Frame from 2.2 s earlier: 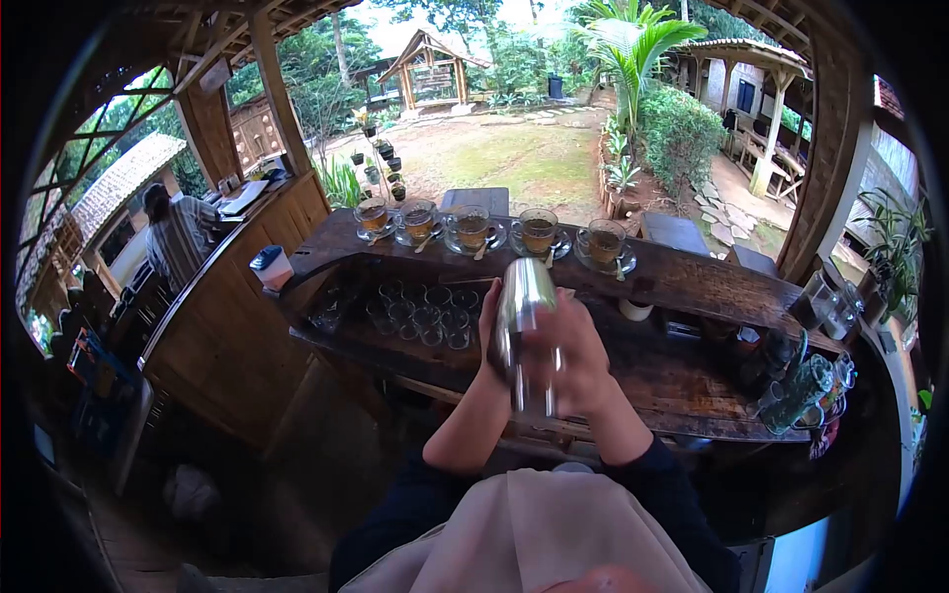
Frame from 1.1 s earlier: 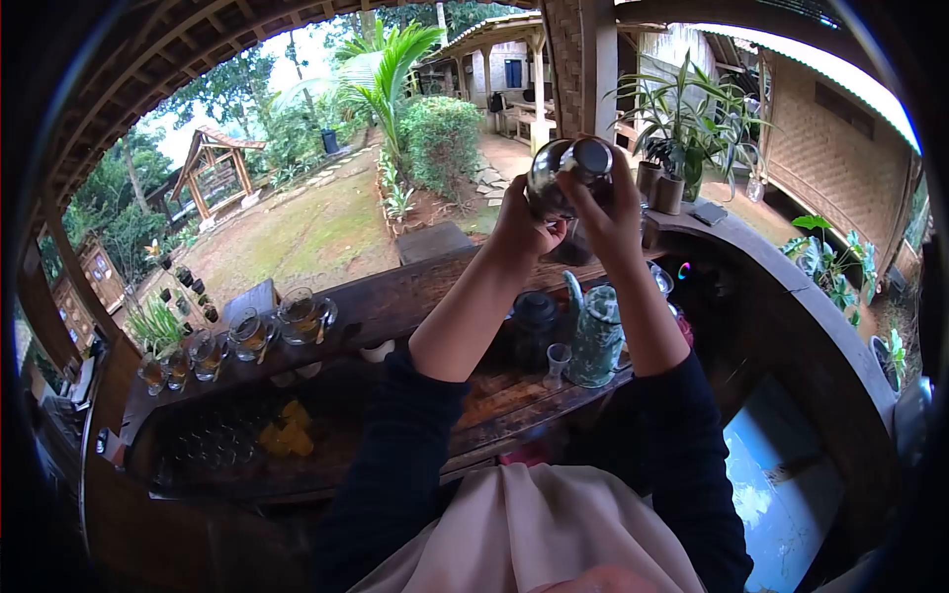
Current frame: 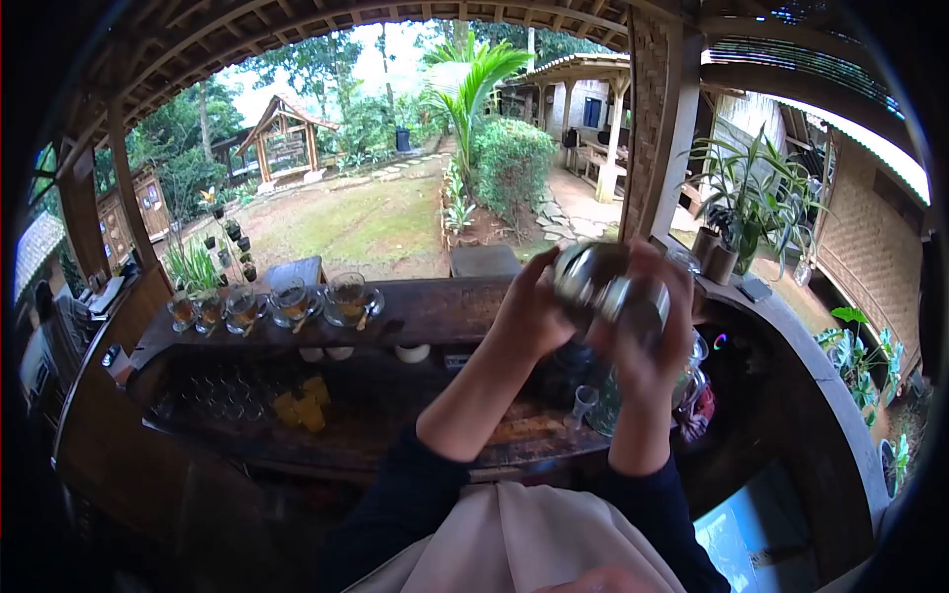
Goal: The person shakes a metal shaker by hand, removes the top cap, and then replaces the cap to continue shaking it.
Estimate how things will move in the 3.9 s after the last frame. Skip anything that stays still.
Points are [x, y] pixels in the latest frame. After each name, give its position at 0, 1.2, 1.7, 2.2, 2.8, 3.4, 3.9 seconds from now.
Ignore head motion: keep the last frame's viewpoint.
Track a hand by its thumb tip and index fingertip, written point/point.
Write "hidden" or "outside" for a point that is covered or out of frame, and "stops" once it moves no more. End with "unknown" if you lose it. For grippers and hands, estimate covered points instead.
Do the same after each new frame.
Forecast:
stainless steel cocktail shaker: [608, 292] [210, 420] [164, 424] [173, 432] [186, 395] [191, 401] [210, 387]
left hand: [545, 252]/[579, 246] [235, 467]/[166, 460] [145, 472]/[127, 457] [222, 477]/[136, 484] [198, 392]/[144, 376] [199, 405]/[145, 389] [212, 400]/[165, 371]
right hand: [604, 312]/[639, 264] [249, 354]/[224, 339] [217, 391]/[190, 360] [195, 391]/[179, 359] [208, 362]/[197, 375] [216, 361]/[209, 372] [245, 351]/[240, 357]

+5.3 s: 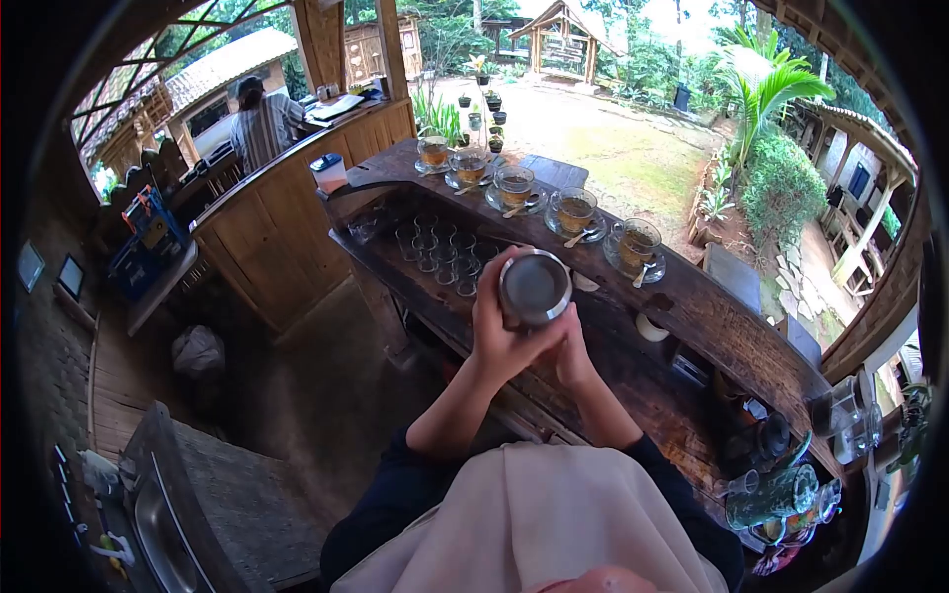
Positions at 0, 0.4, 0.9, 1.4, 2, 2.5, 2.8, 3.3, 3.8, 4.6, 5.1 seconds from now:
stainless steel cocktail shaker: [534, 289] [456, 344] [381, 295] [369, 279] [412, 234] [418, 233] [344, 277] [457, 241] [511, 277] [821, 354] [882, 476]
left hand: [569, 322]/[514, 257] [490, 399]/[398, 326] [397, 323]/[331, 267] [375, 312]/[304, 268] [420, 255]/[386, 204] [414, 245]/[376, 199] [277, 331]/[264, 266] [434, 186]/[507, 185] [468, 202]/[566, 194] [782, 283]/[805, 314] [877, 404]/[875, 437]
right hand: [566, 299]/[521, 305] [498, 297]/[480, 259] [449, 255]/[428, 240] [427, 249]/[407, 231] [462, 235]/[436, 245] [477, 242]/[450, 245] [421, 321]/[454, 219] [412, 318]/[409, 277] [470, 388]/[446, 387] [814, 378]/[850, 364] unknown

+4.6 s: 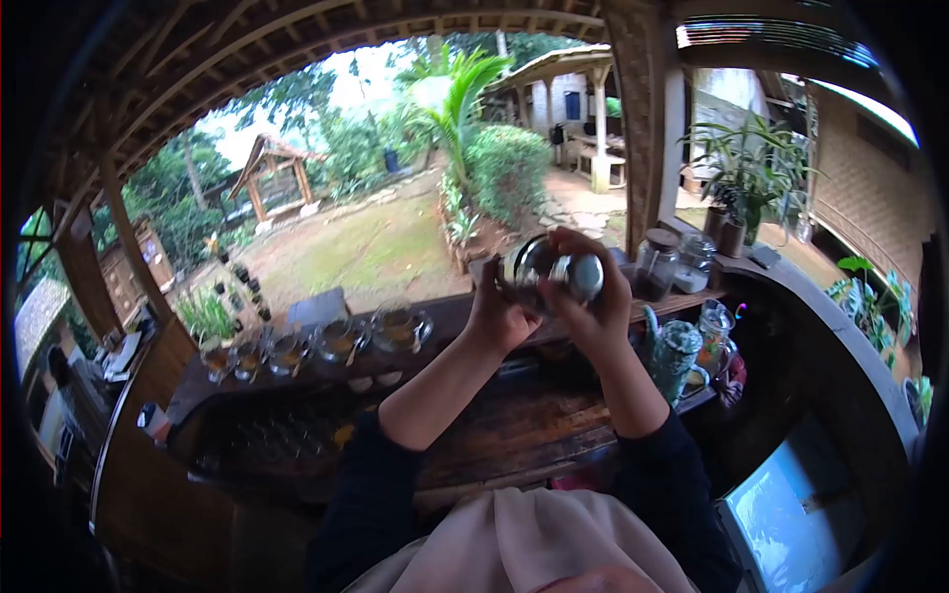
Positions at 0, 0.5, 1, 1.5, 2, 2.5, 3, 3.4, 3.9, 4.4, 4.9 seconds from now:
stainless steel cocktail shaker: [553, 273] [709, 266] [756, 255] [771, 260] [749, 302] [618, 411] [413, 560] outside outside outside [744, 560]
left hand: [498, 257]/[530, 260] [654, 241]/[680, 256] [692, 206]/[724, 217] [704, 206]/[737, 220] [662, 247]/[712, 264] [538, 361]/[585, 355] [385, 549]/[410, 537] outside outside outside/[438, 580] [696, 484]/[748, 444]
right hand: [535, 301]/[559, 262] [724, 276]/[740, 244] [774, 279]/[794, 250] [783, 291]/[812, 251] [777, 323]/[797, 276] [639, 516]/[687, 432] outside/[403, 576] outside outside outside outside

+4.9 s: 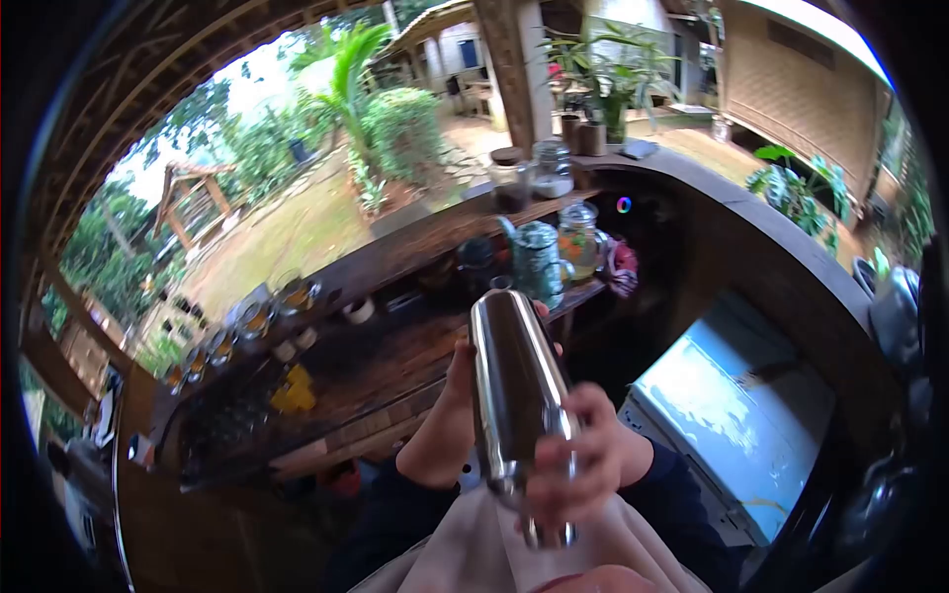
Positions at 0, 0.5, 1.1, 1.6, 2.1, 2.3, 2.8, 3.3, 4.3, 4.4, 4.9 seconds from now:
stainless steel cocktail shaker: [522, 408] [665, 369] [684, 283] [691, 261] [770, 247] [805, 238] [862, 307] [881, 442] [852, 486] [866, 444] [757, 292]
left hand: [446, 331]/[514, 294] [626, 290]/[694, 292] [675, 248]/[706, 262] [677, 252]/[700, 264] [785, 225]/[797, 241] [839, 216]/[851, 234] unknown
right hand: [530, 481]/[526, 497] [629, 422]/[642, 454] [670, 302]/[688, 278] [681, 248]/[701, 231] [746, 240]/[775, 226] [767, 223]/[798, 196] [792, 299]/[800, 270] [860, 406]/[902, 397] [763, 461]/[735, 516] [798, 451]/[796, 471] [691, 341]/[705, 326]

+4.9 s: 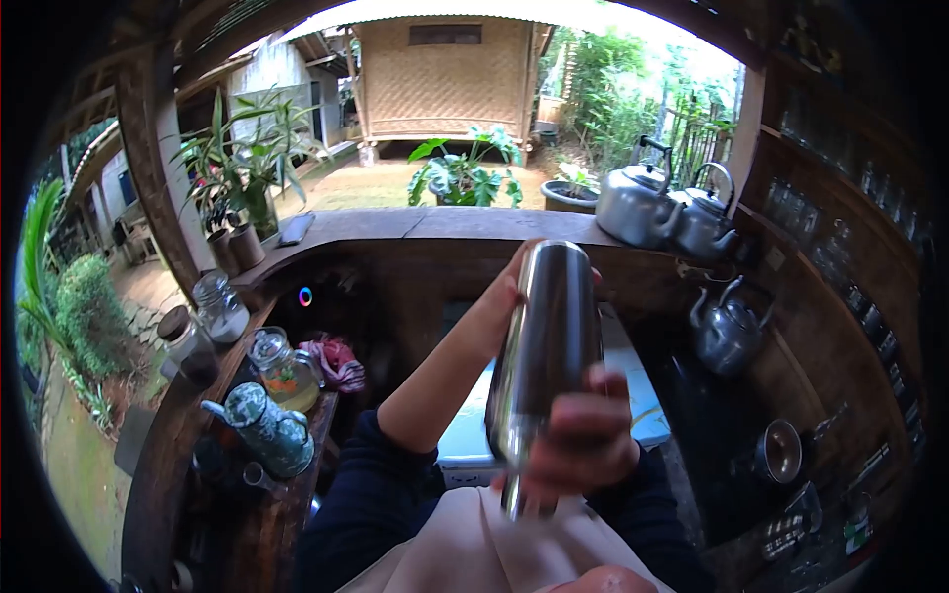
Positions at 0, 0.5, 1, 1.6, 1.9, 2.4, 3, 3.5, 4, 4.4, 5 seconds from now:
stainless steel cocktail shaker: [546, 371] [354, 370] [291, 368] [304, 343] [365, 396] [530, 473] outside hidden hidden hidden hidden
left hand: [505, 275]/[566, 248] [312, 311]/[371, 277] [243, 332]/[286, 299] [284, 300]/[318, 289] [283, 346]/[334, 301] [424, 456]/[442, 391] outside/[354, 565] unknown
right hand: [509, 471]/[525, 467] [357, 427]/[343, 446] [300, 422]/[300, 442] [297, 392]/[290, 374] [385, 457]/[393, 483] [567, 513]/[602, 537] outside unknown

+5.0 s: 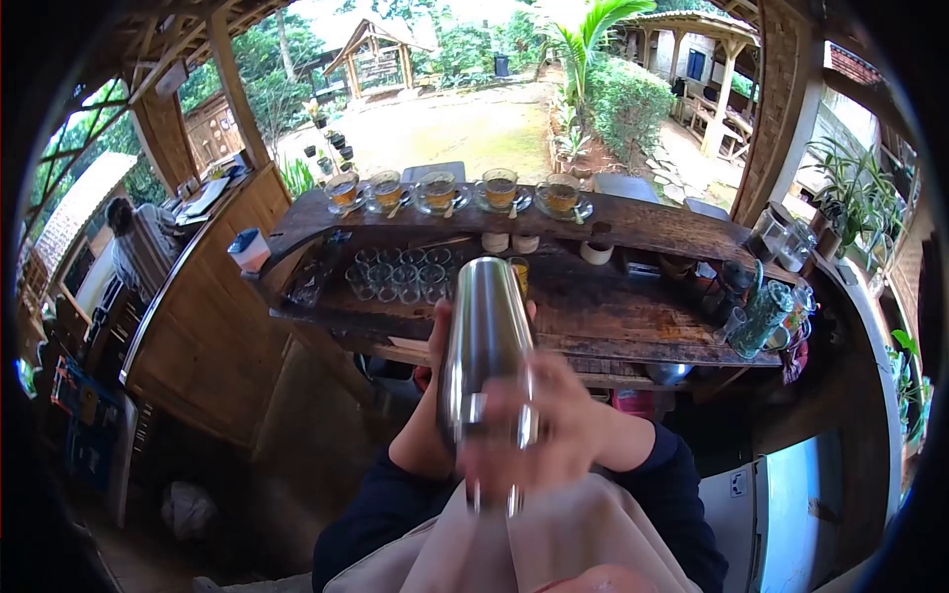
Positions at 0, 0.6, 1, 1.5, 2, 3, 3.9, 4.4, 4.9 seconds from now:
stainless steel cocktail shaker: [491, 374] [778, 378] [827, 353] [824, 377] [792, 362] [469, 302] [600, 275] [745, 295] [749, 277]
left hand: [439, 308]/[504, 290] [749, 331]/[770, 289] [800, 283]/[825, 296] [795, 319]/[813, 301] [764, 305]/[772, 278] [409, 240]/[476, 221] [550, 291]/[574, 288] [706, 276]/[724, 276] [717, 268]/[736, 252]
right hand: [493, 445]/[481, 431] [772, 427]/[775, 429] [821, 418]/[834, 414] [823, 422]/[842, 424] [794, 386]/[810, 383] [452, 366]/[439, 370] [614, 293]/[623, 252] [777, 313]/[779, 284] [766, 297]/[773, 263]

